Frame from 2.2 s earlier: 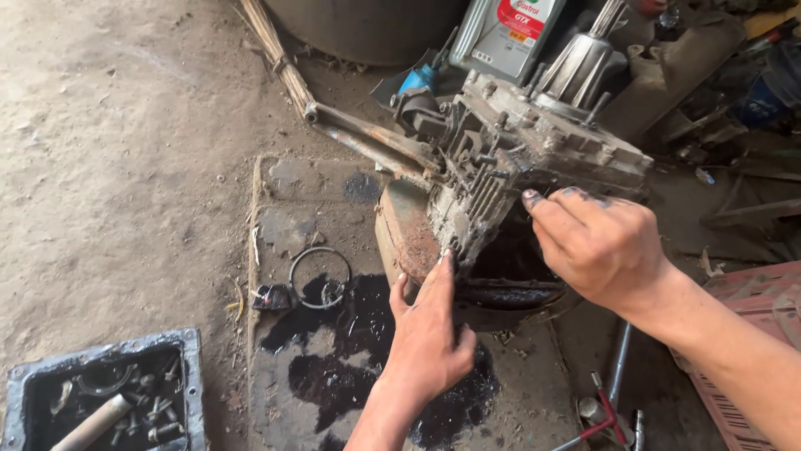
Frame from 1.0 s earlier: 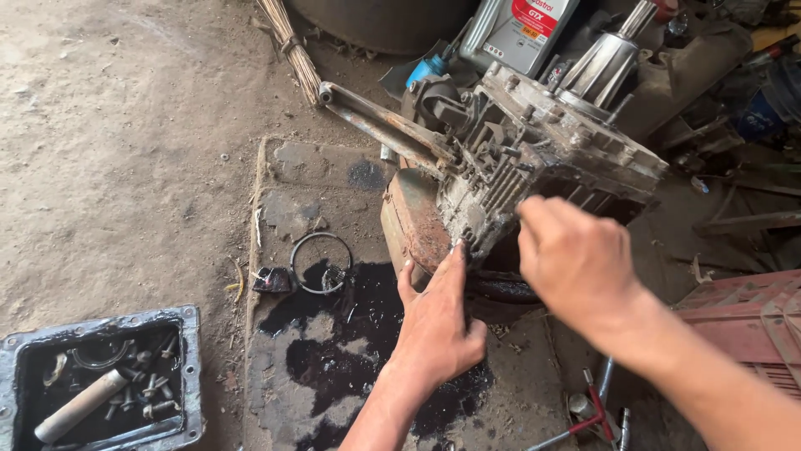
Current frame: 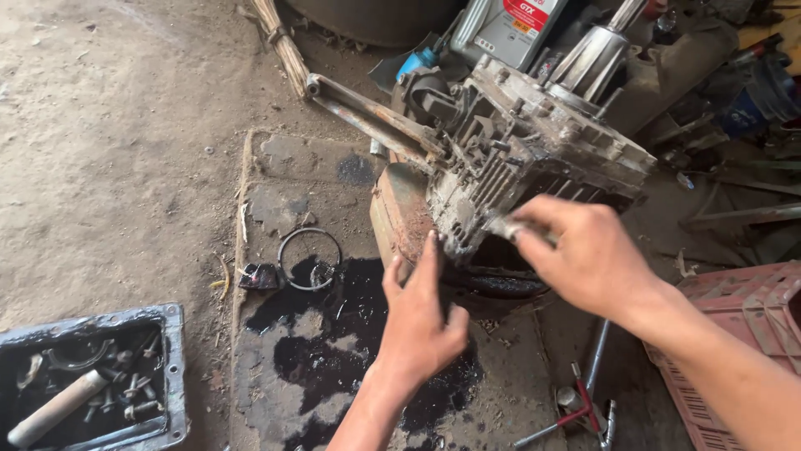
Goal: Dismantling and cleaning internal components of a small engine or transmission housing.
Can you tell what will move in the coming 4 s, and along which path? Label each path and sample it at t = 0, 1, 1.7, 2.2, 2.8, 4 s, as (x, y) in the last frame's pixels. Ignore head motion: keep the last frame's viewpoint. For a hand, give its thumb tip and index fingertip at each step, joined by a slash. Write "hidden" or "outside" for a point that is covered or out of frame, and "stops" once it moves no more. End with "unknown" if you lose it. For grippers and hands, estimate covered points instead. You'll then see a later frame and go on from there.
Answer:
flat metal scraper blade: (506, 228) (607, 280) (597, 294) (592, 297) (590, 258) (572, 255)
left hand: (451, 315)/(422, 232) (466, 269)/(461, 263) (529, 183)/(517, 181) (519, 178)/(505, 189) (493, 215)/(486, 220) (458, 191)/(452, 195)
right hand: (527, 221)/(527, 206) (618, 298)/(618, 268) (604, 311)/(602, 276) (596, 309)/(594, 277) (596, 275)/(598, 236) (576, 265)/(578, 228)

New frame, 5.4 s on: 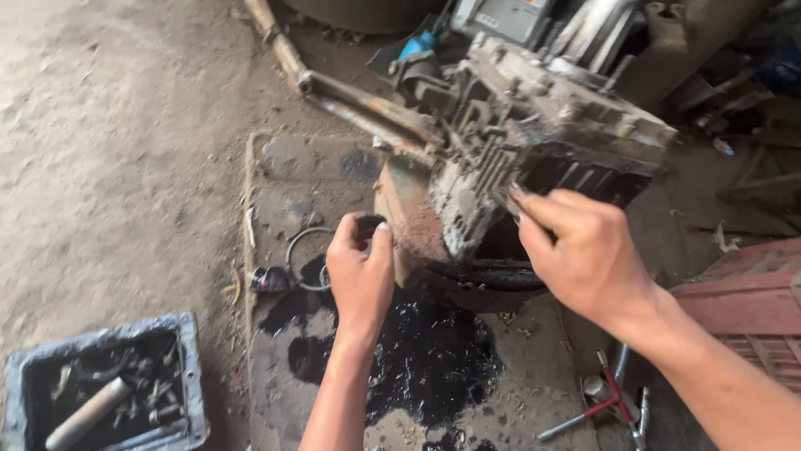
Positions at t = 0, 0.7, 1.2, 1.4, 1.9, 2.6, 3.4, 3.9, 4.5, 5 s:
flat metal scraper blade: (512, 204) (511, 211) (541, 178) (480, 249) (495, 284) (511, 321) (521, 272) (493, 238) (484, 257) (489, 239)
left hand: (383, 226)/(381, 227) (422, 218)/(417, 199) (404, 210)/(398, 198) (393, 208)/(391, 197) (388, 214)/(387, 205) (500, 204)/(494, 190) (446, 293)/(435, 295) (422, 271)/(405, 273) (422, 266)/(407, 268) (408, 262)/(406, 255)
right hand: (526, 210)/(518, 184) (528, 225)/(517, 197) (545, 201)/(540, 182) (500, 268)/(495, 255) (519, 240)/(517, 233) (535, 355)/(522, 338) (538, 292)/(537, 278) (505, 252)/(508, 256) (493, 268)/(500, 279) (497, 262)/(503, 279)

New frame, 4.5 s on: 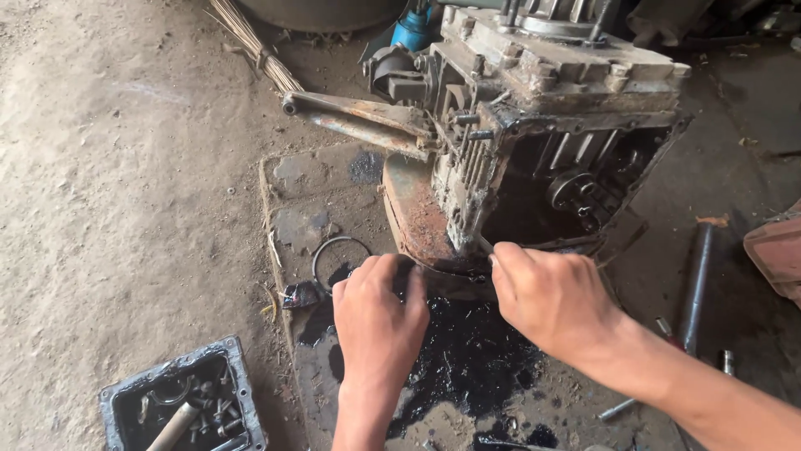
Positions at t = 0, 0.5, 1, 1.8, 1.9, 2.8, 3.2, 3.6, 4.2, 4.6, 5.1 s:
flat metal scraper blade: (486, 246) (489, 224) (519, 370) (613, 231) (601, 229) (606, 223) (608, 215) (648, 206) (603, 199) (608, 179) (669, 183)
left hand: (418, 268)/(405, 272) (402, 267)/(402, 259) (467, 253)/(457, 231) (447, 263)/(429, 264) (424, 276)/(412, 284) (497, 120)/(448, 98) (500, 129)/(444, 110) (500, 129)/(446, 105) (486, 131)/(434, 110) (486, 133)/(430, 109) (481, 136)/(426, 112)
right hand: (497, 257)/(508, 267) (501, 248)/(513, 265) (542, 384)/(546, 376) (609, 244)/(603, 252) (602, 238)/(602, 244) (603, 238)/(607, 248) (607, 227)/(619, 238) (647, 202)/(659, 218) (599, 216)/(614, 226) (599, 206)/(603, 198) (668, 188)/(651, 195)

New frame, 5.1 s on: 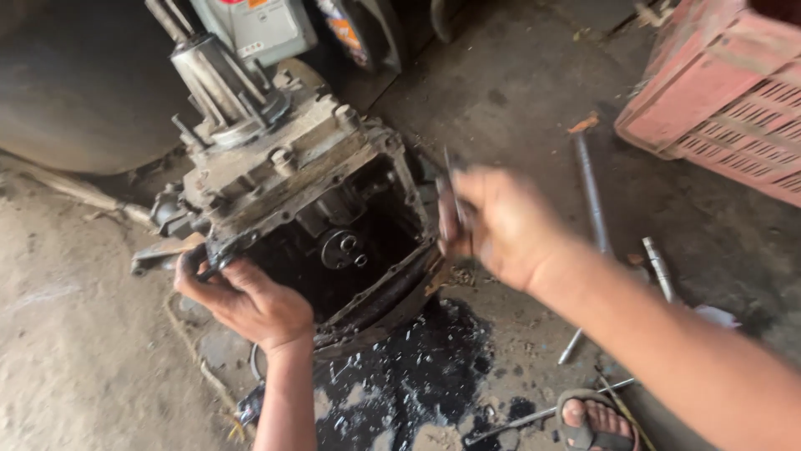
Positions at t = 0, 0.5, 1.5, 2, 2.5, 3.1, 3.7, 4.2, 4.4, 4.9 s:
flat metal scraper blade: (453, 178) (428, 215) (435, 179) (421, 191) (431, 211) (425, 188) (425, 235) (423, 226) (424, 218) (429, 219)
right hand: (455, 182)/(443, 197) (428, 214)/(420, 233) (434, 175)/(426, 179) (421, 192)/(417, 194) (436, 214)/(430, 207) (427, 198)/(422, 195) (427, 229)/(425, 237) (423, 228)/(419, 229) (424, 221)/(421, 224) (430, 221)/(429, 228)

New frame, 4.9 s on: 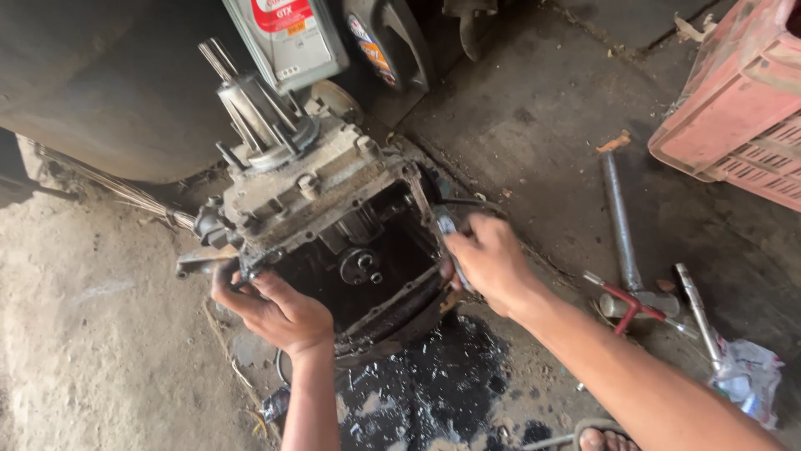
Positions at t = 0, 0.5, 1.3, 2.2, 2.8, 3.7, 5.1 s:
flat metal scraper blade: (449, 234) (446, 235) (451, 242) (440, 228) (453, 225) (471, 158) (474, 294)
right hand: (450, 237)/(449, 244) (449, 239)/(447, 247) (454, 248)/(450, 254) (451, 233)/(458, 240) (447, 229)/(442, 215) (455, 191)/(457, 196) (505, 306)/(494, 285)

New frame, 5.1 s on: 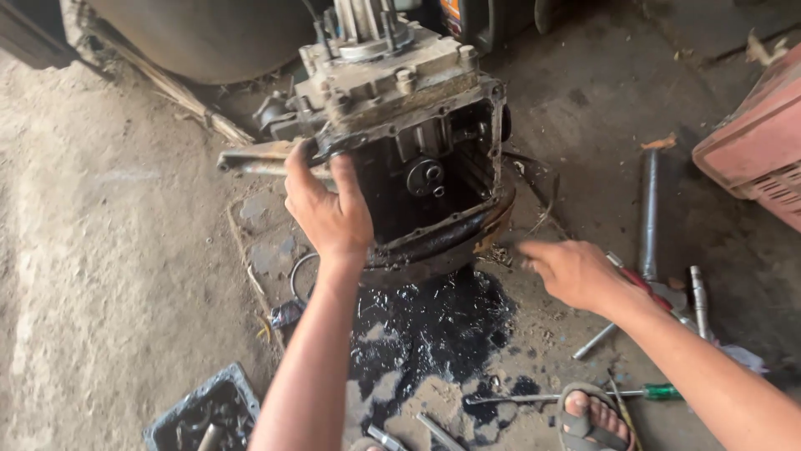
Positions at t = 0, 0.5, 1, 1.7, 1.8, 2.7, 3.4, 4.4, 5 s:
flat metal scraper blade: (509, 247) (555, 304) (527, 327) (486, 360) (480, 359) (470, 244) (442, 277) hidden (449, 393)
dirty pink rag: hidden outside outside outside outside outside outside (418, 406) (385, 412)
left hand: (343, 155)/(307, 140) (185, 302)/(202, 291) outside (408, 400)/(394, 371) (466, 397)/(436, 356) (308, 242)/(313, 230) (272, 400)/(274, 398) (414, 380)/(421, 370) (348, 397)/(348, 390)
right hand: (539, 261)/(530, 242) (580, 318)/(570, 296) outside/(552, 445) (512, 372)/(499, 351) (503, 366)/(486, 346) (480, 255)/(480, 261) (450, 291)/(450, 294) (444, 412)/(433, 390) (454, 404)/(457, 387)

